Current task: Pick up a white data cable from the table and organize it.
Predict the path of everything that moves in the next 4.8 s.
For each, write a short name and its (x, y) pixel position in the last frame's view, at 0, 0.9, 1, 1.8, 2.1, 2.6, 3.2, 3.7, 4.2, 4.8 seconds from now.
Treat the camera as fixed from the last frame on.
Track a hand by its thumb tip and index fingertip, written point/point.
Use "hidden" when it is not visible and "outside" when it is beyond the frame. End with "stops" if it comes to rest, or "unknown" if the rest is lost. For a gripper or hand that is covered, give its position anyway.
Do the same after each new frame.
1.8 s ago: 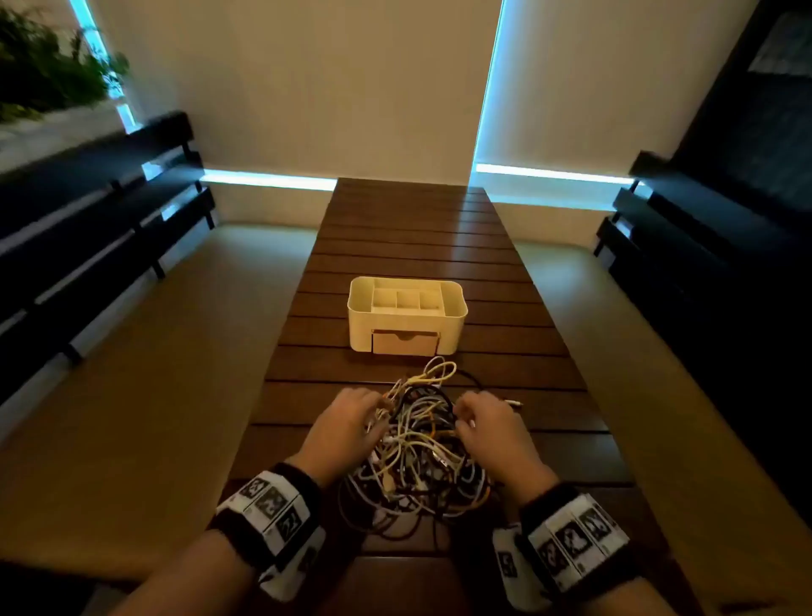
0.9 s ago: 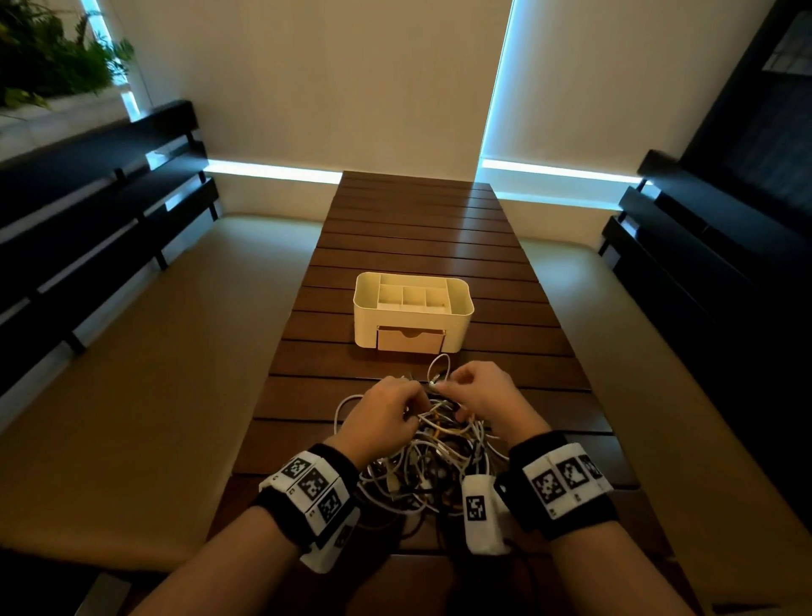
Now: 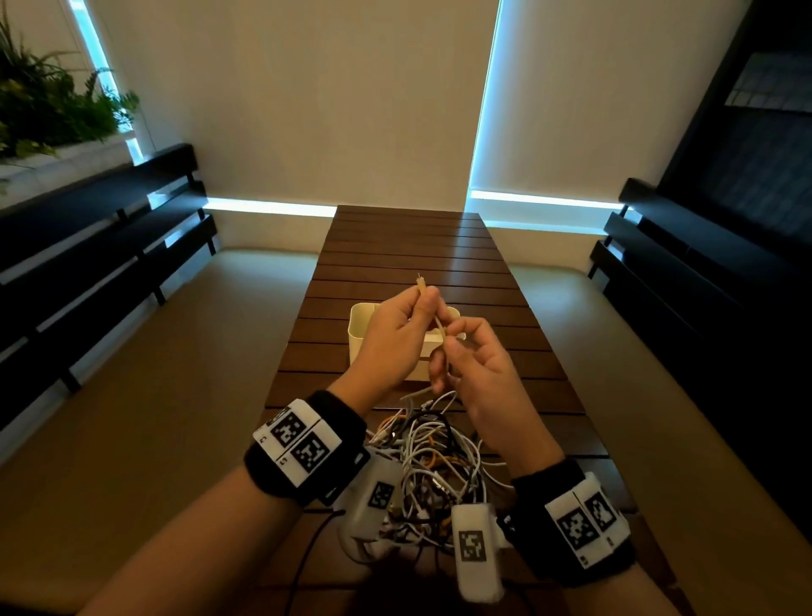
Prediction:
cream-white data cable: (443, 337) (430, 371) (419, 364) (386, 326) (395, 317) (430, 378) (425, 376) (435, 340) (409, 393) (421, 395)
left hand: (431, 287)/(448, 317) (438, 386)/(422, 372) (440, 371)/(425, 386) (346, 221)/(371, 245) (328, 195)/(358, 215) (455, 425)/(447, 407) (439, 375)/(414, 370) (388, 263)/(400, 288) (426, 341)/(412, 356) (427, 419)/(416, 410)
right hand: (444, 340)/(442, 334) (428, 383)/(418, 401) (426, 386)/(412, 395) (417, 406)/(430, 385) (410, 403)/(404, 410) (442, 412)/(439, 425) (448, 411)/(446, 422) (456, 424)/(453, 432) (457, 425)/(456, 436) (470, 379)/(457, 387)

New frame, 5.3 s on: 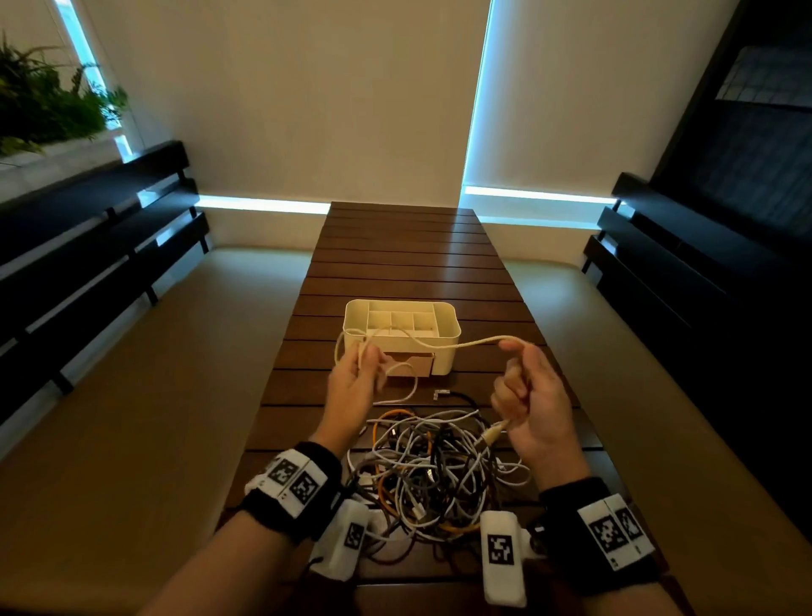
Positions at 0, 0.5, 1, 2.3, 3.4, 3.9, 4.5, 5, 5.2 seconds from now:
cream-white data cable: (419, 343) (390, 339) (348, 413) (278, 438) (333, 398) (380, 380) (333, 416) (381, 381) (379, 385)
white data cable: hidden hidden hidden (344, 434) (419, 364) (402, 391) (436, 392) (409, 353) (430, 325)
tangled bundle of cables: (429, 476) (429, 476) (407, 474) (419, 464) (423, 475) (423, 475) (423, 475) (416, 466) (415, 470)
left hand: (374, 343)/(389, 358) (276, 280)/(303, 295) (342, 341)/(356, 363) (298, 434)/(305, 454) (411, 351)/(438, 364) (359, 282)/(384, 306) (435, 417)/(417, 426) (366, 281)/(389, 311) (407, 311)/(411, 302)
right hand: (528, 345)/(499, 344) (489, 398)/(473, 402) (386, 406)/(392, 397) (325, 486)/(340, 475) (410, 387)/(401, 388) (401, 422)/(404, 446) (421, 415)/(420, 436) (440, 428)/(435, 435) (443, 422)/(443, 422)

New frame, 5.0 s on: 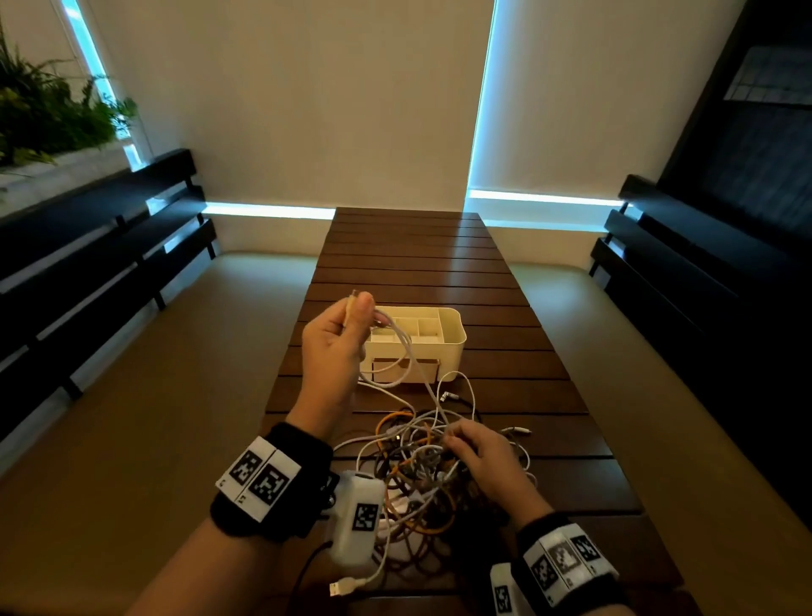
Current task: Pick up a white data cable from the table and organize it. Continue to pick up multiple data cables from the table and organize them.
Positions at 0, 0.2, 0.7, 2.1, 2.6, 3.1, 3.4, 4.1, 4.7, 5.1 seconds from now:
cream-white data cable: (384, 391) (383, 394) (335, 431) (363, 417) (355, 416) (346, 420) (347, 416) (409, 401) (387, 394) (391, 393)
white data cable: (414, 362) (435, 333) (463, 309) (463, 381) (484, 378) (451, 434) (472, 449) (480, 435) (485, 406) (474, 412)
tangled bundle of cables: (421, 476) (420, 480) (434, 460) (447, 462) (436, 465) (420, 463) (418, 471) (425, 463) (415, 449) (415, 451)
left hand: (369, 290)/(392, 320) (411, 320)/(415, 311) (465, 434)/(447, 408) (446, 457)/(452, 447) (436, 414)/(432, 416) (410, 385)/(415, 386) (440, 408)/(437, 399) (438, 416)/(426, 411) (404, 411)/(404, 404) (417, 409)/(417, 404)
right hand: (445, 437)/(440, 445) (448, 431)/(449, 431) (468, 380)/(467, 394) (485, 325)/(472, 335) (427, 381)/(431, 378) (433, 444)/(437, 443) (425, 408)/(422, 407) (469, 365)/(457, 381) (480, 337)/(477, 340) (414, 404)/(427, 402)

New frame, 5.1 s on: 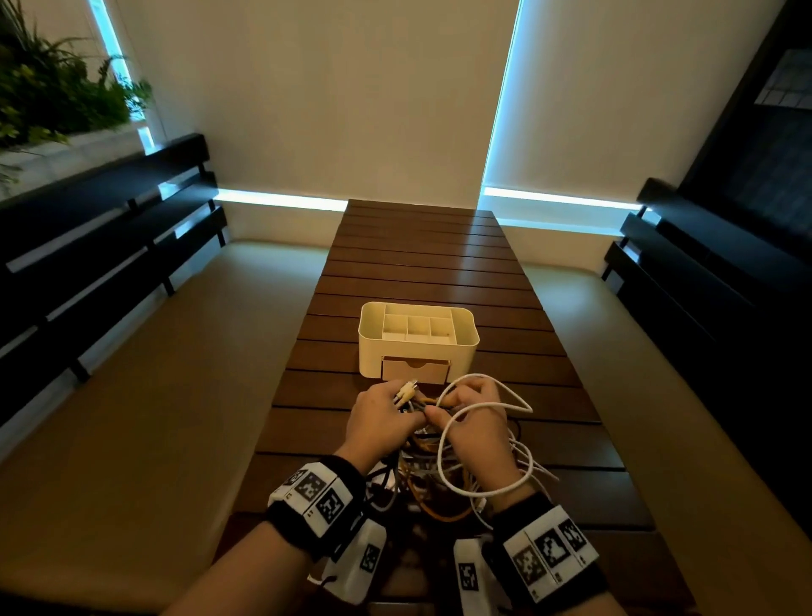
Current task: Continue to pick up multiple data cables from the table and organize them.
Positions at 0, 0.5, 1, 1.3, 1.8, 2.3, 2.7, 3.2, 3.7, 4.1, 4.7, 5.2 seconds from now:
cream-white data cable: (403, 395) (398, 406) (353, 413) (349, 392) (344, 395) (334, 432) (331, 398) (338, 406) (339, 386) (368, 418) (375, 425) (381, 430)
white data cable: (488, 419) (510, 411) (477, 401) (452, 366) (386, 381) (380, 483) (431, 466) (402, 475) (391, 520) (408, 481) (418, 416) (415, 502)
pale lilac-grey data cable: hidden hidden hidden hidden hidden (417, 415) (478, 383) (429, 358) (383, 366) (412, 404) (447, 377) (477, 335)
tangled bundle of cables: (434, 464) (433, 468) (404, 499) (404, 499) (404, 499) (404, 499) (404, 499) (404, 499) (404, 499) (420, 494) (443, 499) (439, 492)
left hand: (429, 414)/(429, 408) (428, 429)/(410, 423) (392, 356)/(389, 347) (274, 234)/(302, 256) (251, 234)/(273, 260) (374, 397)/(367, 405) (410, 336)/(411, 369) (431, 329)/(440, 358) (307, 204)/(348, 254) (429, 387)/(420, 377) (456, 310)/(442, 334) (405, 351)/(400, 322)
right hand: (426, 408)/(440, 406) (482, 367)/(474, 372) (425, 416)/(419, 432) (446, 523)/(433, 519) (451, 403)/(433, 399) (422, 419)/(422, 419) (504, 282)/(489, 287) (421, 369)/(423, 371) (398, 423)/(399, 444) (424, 404)/(422, 425) (419, 428)/(415, 447) (460, 398)/(443, 408)

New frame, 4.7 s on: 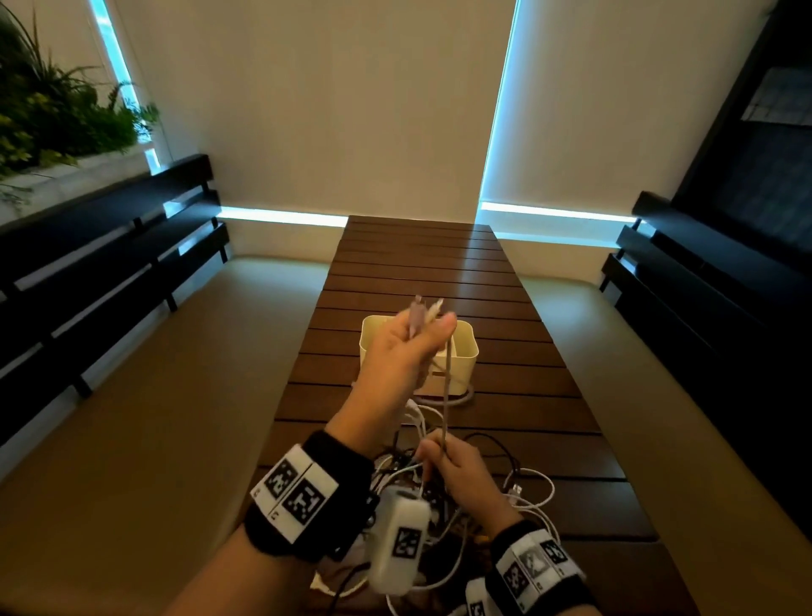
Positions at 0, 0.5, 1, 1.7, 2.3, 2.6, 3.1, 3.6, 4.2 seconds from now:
cream-white data cable: (377, 436) (383, 441) (352, 430) (397, 451) (358, 417) (365, 419) (361, 418) hidden hidden
white data cable: (419, 425) (417, 512) (446, 542) (422, 515) (415, 496) (413, 536) (434, 501) (422, 486) (419, 484)
pale lilac-grey data cable: (447, 387) (476, 346) (447, 432) (423, 356) (443, 407) (431, 417) (440, 429) (454, 402) (457, 395)
left hand: (453, 322)/(440, 345) (405, 362)/(400, 335) (454, 389)/(458, 396) (419, 351)/(427, 343) (462, 439)/(437, 403) (464, 453)/(447, 411) (445, 444)/(434, 415) (438, 423)/(415, 376) (405, 410)/(399, 351)
right hand: (420, 439)/(416, 458) (460, 408)/(444, 418) (442, 420)/(433, 418) (445, 426)/(446, 420) (466, 427)/(477, 398) (461, 439)/(475, 406) (487, 443)/(484, 434) (485, 420)/(482, 425) (506, 401)/(502, 396)

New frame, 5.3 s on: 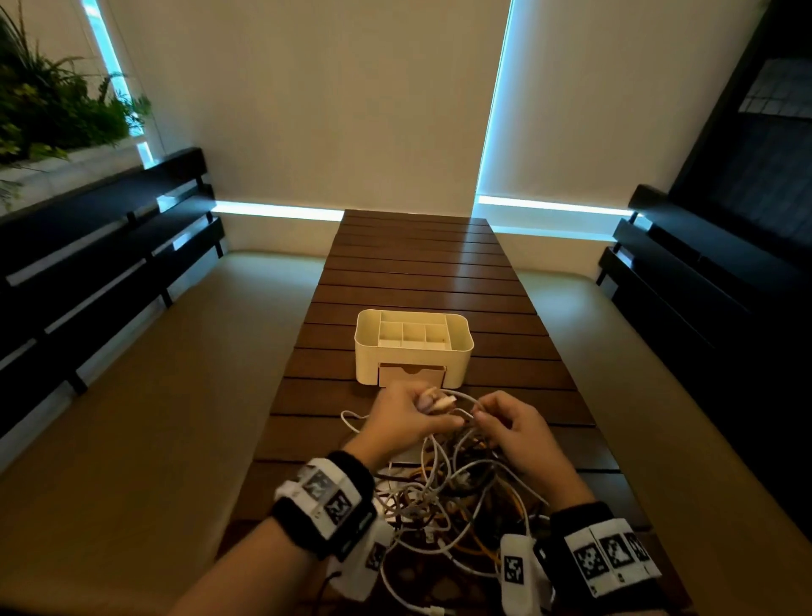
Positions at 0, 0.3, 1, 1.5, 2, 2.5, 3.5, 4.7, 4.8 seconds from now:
cream-white data cable: (351, 419) (370, 410) (366, 410) (363, 413) (357, 426) (360, 418) (359, 419) (359, 424) (351, 411)
white data cable: (425, 495) (441, 516) (442, 491) (436, 518) (447, 515) (445, 512) (423, 518) (432, 524) (433, 518)
pale lilac-grey data cable: (459, 399) (457, 381) (457, 399) (420, 419) (428, 425) (420, 409) (443, 461) (466, 454) (516, 403)
tangled bundle of cables: (444, 495) (458, 494) (458, 482) (445, 492) (459, 479) (451, 486) stops
left hand: (458, 424)/(452, 409) (480, 436)/(473, 417) (459, 405)/(455, 400) (457, 412)/(452, 406) (447, 414)/(432, 408) (475, 417)/(447, 388) (464, 415)/(436, 402) (452, 429)/(438, 414) (418, 432)/(411, 429)
right hand: (475, 411)/(470, 415) (488, 397)/(480, 398) (475, 379)/(492, 345) (463, 415)/(471, 417) (498, 424)/(502, 423) (464, 408)/(459, 411) (471, 395)/(464, 406) (499, 379)/(495, 373) (556, 350)/(558, 343)

